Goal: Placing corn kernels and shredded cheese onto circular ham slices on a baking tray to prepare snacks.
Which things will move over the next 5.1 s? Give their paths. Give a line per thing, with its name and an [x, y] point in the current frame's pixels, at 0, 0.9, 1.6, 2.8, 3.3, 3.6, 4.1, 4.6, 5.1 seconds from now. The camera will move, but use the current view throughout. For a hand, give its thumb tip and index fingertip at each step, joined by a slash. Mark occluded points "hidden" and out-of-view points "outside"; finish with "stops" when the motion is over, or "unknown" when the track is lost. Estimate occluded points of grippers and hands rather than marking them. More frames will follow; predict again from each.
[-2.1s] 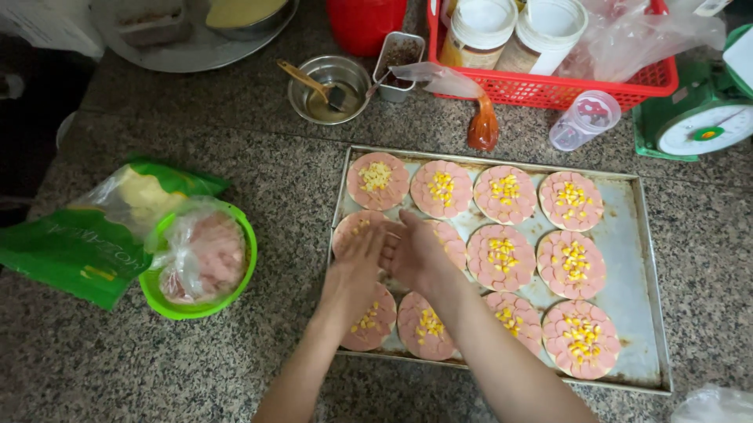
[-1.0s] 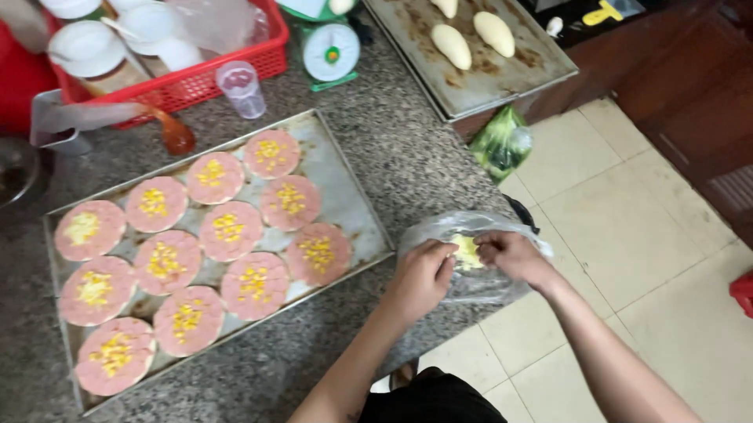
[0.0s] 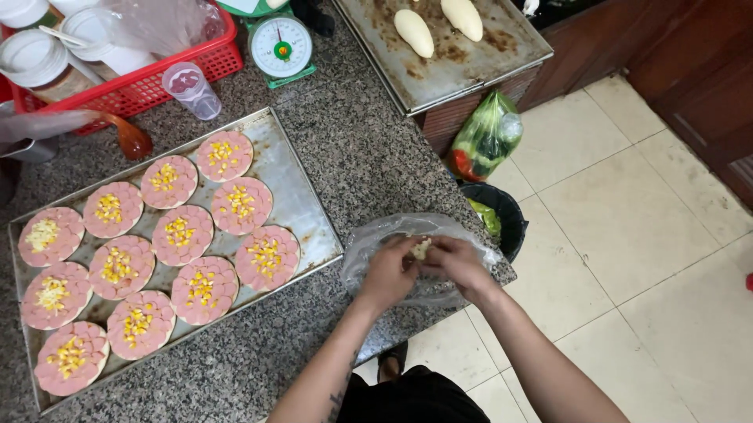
handful of shredded cheese: [420, 248] [202, 272] [75, 298] [64, 292] [53, 295] stops
left hand: [419, 260]/[424, 237] [186, 283]/[188, 267] [47, 300]/[56, 293] [28, 292]/[48, 272] [31, 292]/[41, 283] [37, 297]/[53, 286] [103, 312]/[87, 278] [48, 348]/[55, 327] [28, 370]/[42, 358]
right hand: [424, 250]/[423, 242] [207, 256]/[219, 258] [84, 292]/[97, 285] [84, 284]/[91, 277] [72, 283]/[87, 279] [80, 272]/[91, 270] [80, 277]/[81, 277] [68, 329]/[82, 326] [61, 340]/[71, 335]

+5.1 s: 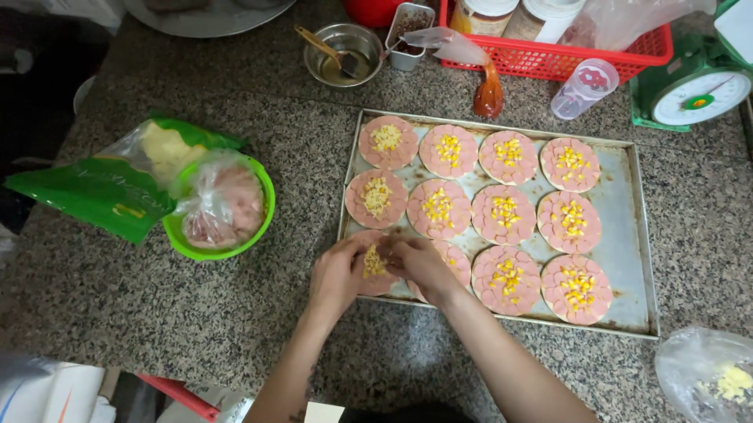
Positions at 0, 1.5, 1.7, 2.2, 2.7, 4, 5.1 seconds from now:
clear plastic bag of shredded cheese: [708, 375] [708, 375] [708, 375] [708, 375] [708, 375] [676, 363] [696, 362]
left hand: [363, 255]/[368, 249] [374, 254]/[380, 244] [380, 247]/[378, 250] [368, 280]/[396, 237] [492, 290]/[498, 266] [740, 382]/outside outside
right hand: [393, 245]/[385, 241] [407, 227]/[386, 231] [408, 228]/[389, 236] [408, 232]/[379, 239] [618, 274]/[589, 267] outside outside

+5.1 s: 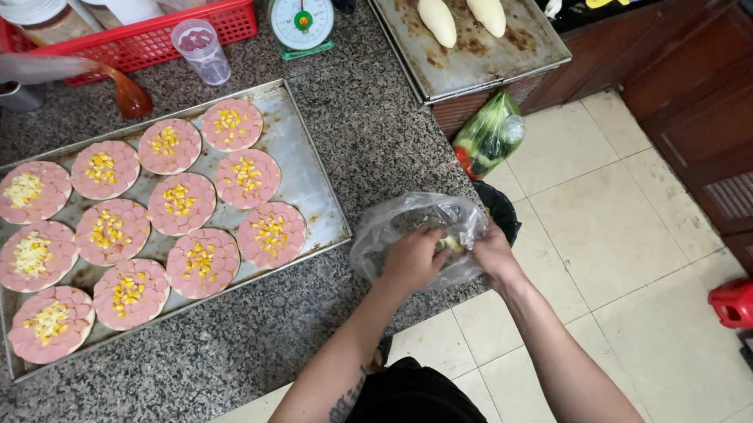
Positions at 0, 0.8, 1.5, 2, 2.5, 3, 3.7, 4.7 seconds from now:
handful of shredded cheese: [448, 243] [430, 235] [431, 240] [431, 236] [430, 230] [425, 240] [424, 240] [418, 226]
left hand: [447, 250]/[442, 237] [427, 247]/[423, 245] [424, 253]/[428, 241] [441, 256]/[429, 256] [428, 246]/[421, 233] [418, 242]/[419, 232] [415, 237]/[415, 226] [414, 231]/[418, 214]
right hand: [457, 238]/[465, 222] [457, 243]/[464, 230] [461, 242]/[469, 224] [443, 232]/[464, 231] [452, 224]/[454, 223] [449, 232]/[450, 230] [463, 244]/[495, 199] [442, 235]/[434, 211]

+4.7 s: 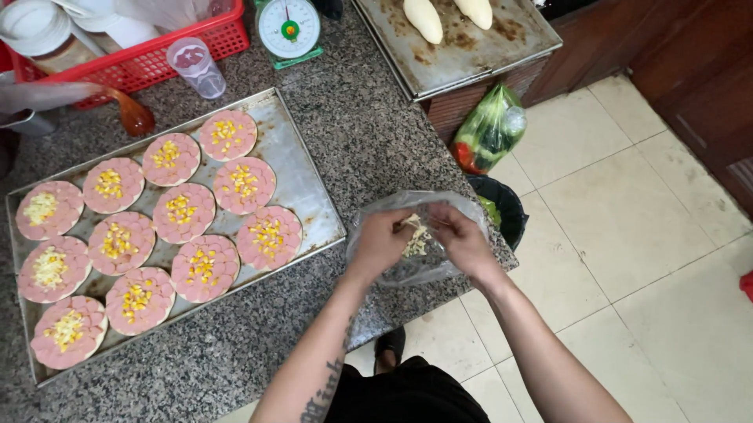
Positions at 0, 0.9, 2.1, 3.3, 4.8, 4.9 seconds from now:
handful of shredded cheese: [413, 223] [315, 222] [81, 328] [86, 319] [80, 319] [70, 322]
left hand: [408, 228]/[412, 211] [310, 234]/[315, 214] [53, 332]/[61, 321] [55, 317]/[67, 308] [51, 332]/[62, 322] [36, 330]/[40, 317]
right hand: [436, 231]/[427, 207] [330, 194]/[306, 211] [92, 314]/[98, 303] [98, 300]/[105, 299] [101, 291]/[103, 291] [90, 300]/[95, 293]

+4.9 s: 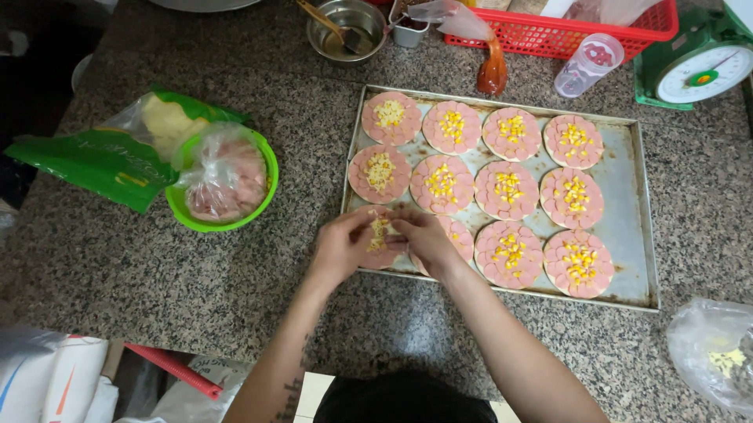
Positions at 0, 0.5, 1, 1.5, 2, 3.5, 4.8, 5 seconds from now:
handful of shredded cheese: [378, 234] [376, 232] [404, 229] [386, 234] [383, 237] [439, 246] stops
left hand: [371, 231]/[374, 221] [364, 228]/[368, 225] [357, 234]/[362, 231] [366, 225]/[372, 224] [384, 226]/[384, 222] [436, 241]/[435, 240] [444, 240]/[453, 238] [449, 249]/[460, 236]
right hand: [392, 222]/[388, 216] [383, 223]/[380, 222] [408, 213]/[407, 212] [387, 227]/[385, 216] [378, 225]/[376, 221] [453, 242]/[448, 239] stops

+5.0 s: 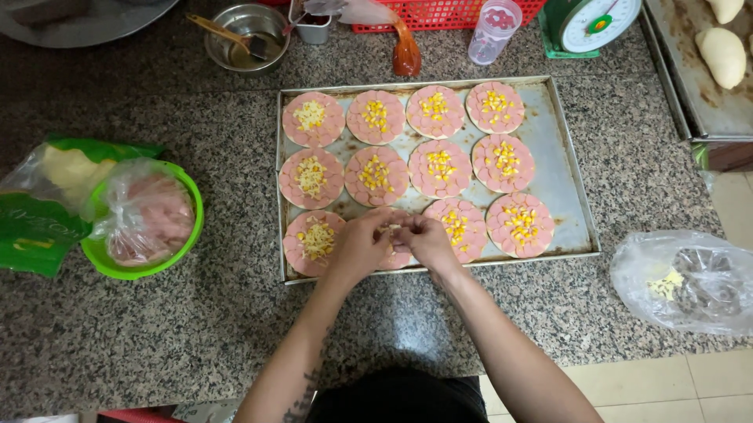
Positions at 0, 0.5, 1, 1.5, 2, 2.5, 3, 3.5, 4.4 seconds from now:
left hand: [391, 238]/[400, 222] [376, 241]/[382, 236] [382, 244]/[383, 242] [373, 236]/[377, 231] [374, 239]/[382, 226] [384, 249]/[390, 235] [377, 249]/[385, 235] [468, 212]/[469, 221] [679, 263]/[673, 258]
right hand: [397, 231]/[395, 223] [398, 232]/[394, 226] [402, 226]/[394, 218] [407, 223]/[394, 213] [418, 211]/[402, 204] [428, 209]/[414, 208] [435, 208]/[417, 207] [557, 223]/[539, 219] [670, 268]/[663, 258]

